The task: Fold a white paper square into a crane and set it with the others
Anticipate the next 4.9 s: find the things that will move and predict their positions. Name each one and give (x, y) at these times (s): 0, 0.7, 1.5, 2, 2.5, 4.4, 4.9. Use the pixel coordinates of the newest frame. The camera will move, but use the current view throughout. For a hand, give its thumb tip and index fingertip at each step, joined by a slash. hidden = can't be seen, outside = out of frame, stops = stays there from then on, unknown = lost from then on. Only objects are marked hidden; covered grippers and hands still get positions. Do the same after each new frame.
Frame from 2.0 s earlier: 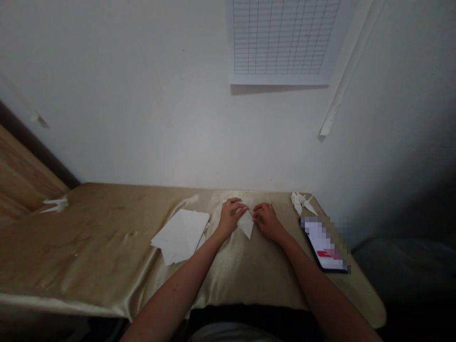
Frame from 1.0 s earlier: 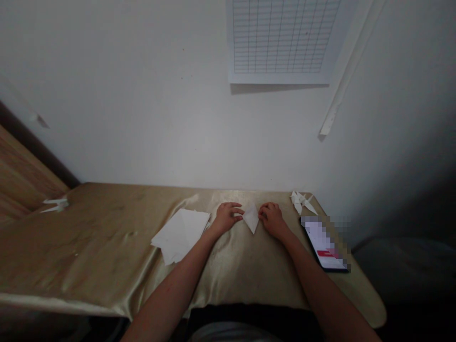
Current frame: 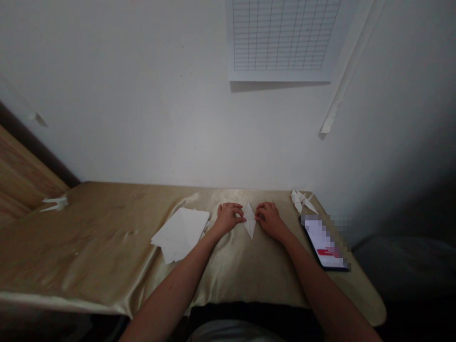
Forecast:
partly folded white origami paper: (250, 219) (249, 221) (250, 222) (252, 224) (253, 225) (253, 227) (254, 229)
right hand: (257, 218)/(255, 217) (246, 224)/(253, 217) (248, 237)/(252, 217) (254, 213)/(251, 210) stops

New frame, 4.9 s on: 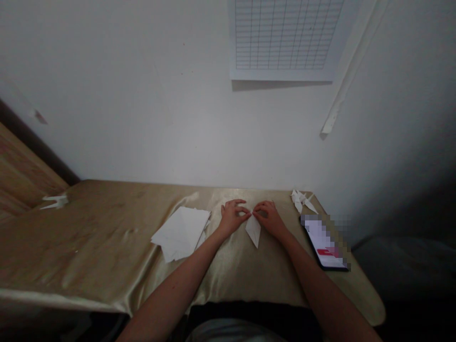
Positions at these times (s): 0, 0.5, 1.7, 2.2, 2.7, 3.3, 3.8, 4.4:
partly folded white origami paper: (254, 229) (252, 229) (246, 223) (252, 217) stops

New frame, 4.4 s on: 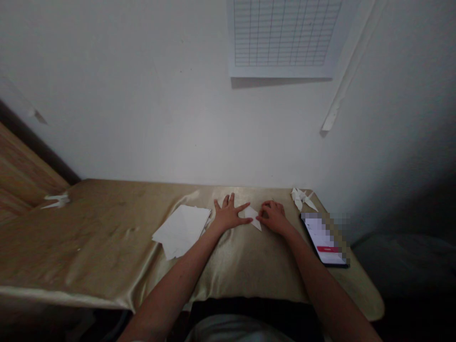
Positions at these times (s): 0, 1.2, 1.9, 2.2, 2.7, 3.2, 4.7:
left hand: (252, 221)/(248, 204) (252, 222)/(257, 212) (252, 218)/(247, 201) (251, 215)/(247, 201) (253, 218)/(247, 201) (258, 229)/(244, 201) (246, 214)/(243, 208)
right hand: (258, 217)/(260, 216) (258, 217)/(260, 215) (258, 217)/(260, 214) (256, 217)/(258, 213) (261, 227)/(258, 215) (263, 233)/(259, 216) (257, 220)/(257, 216)

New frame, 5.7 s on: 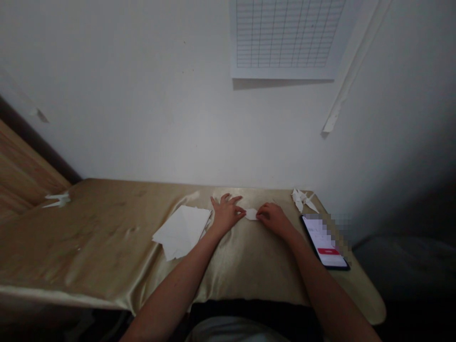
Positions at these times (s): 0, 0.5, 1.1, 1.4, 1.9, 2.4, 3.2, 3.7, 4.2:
left hand: (245, 214)/(246, 213) (251, 221)/(251, 209) (249, 216)/(250, 211) (250, 220)/(253, 214) (252, 221)/(251, 213) (247, 221)/(251, 213) (248, 225)/(252, 215) (247, 225)/(251, 221) (247, 229)/(248, 224)

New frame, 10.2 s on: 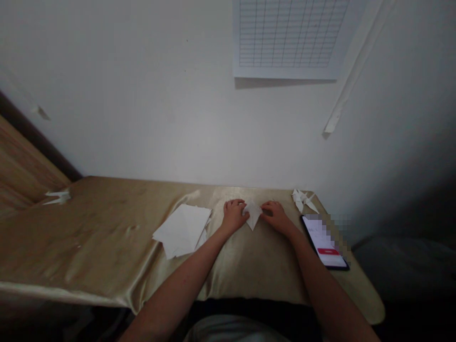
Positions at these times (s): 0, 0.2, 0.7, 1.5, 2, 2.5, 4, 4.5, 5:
left hand: (247, 214)/(248, 208) (248, 217)/(248, 209) (252, 222)/(249, 210) (253, 232)/(250, 209) (253, 233)/(250, 209) (253, 232)/(250, 209) (251, 208)/(252, 207) stops

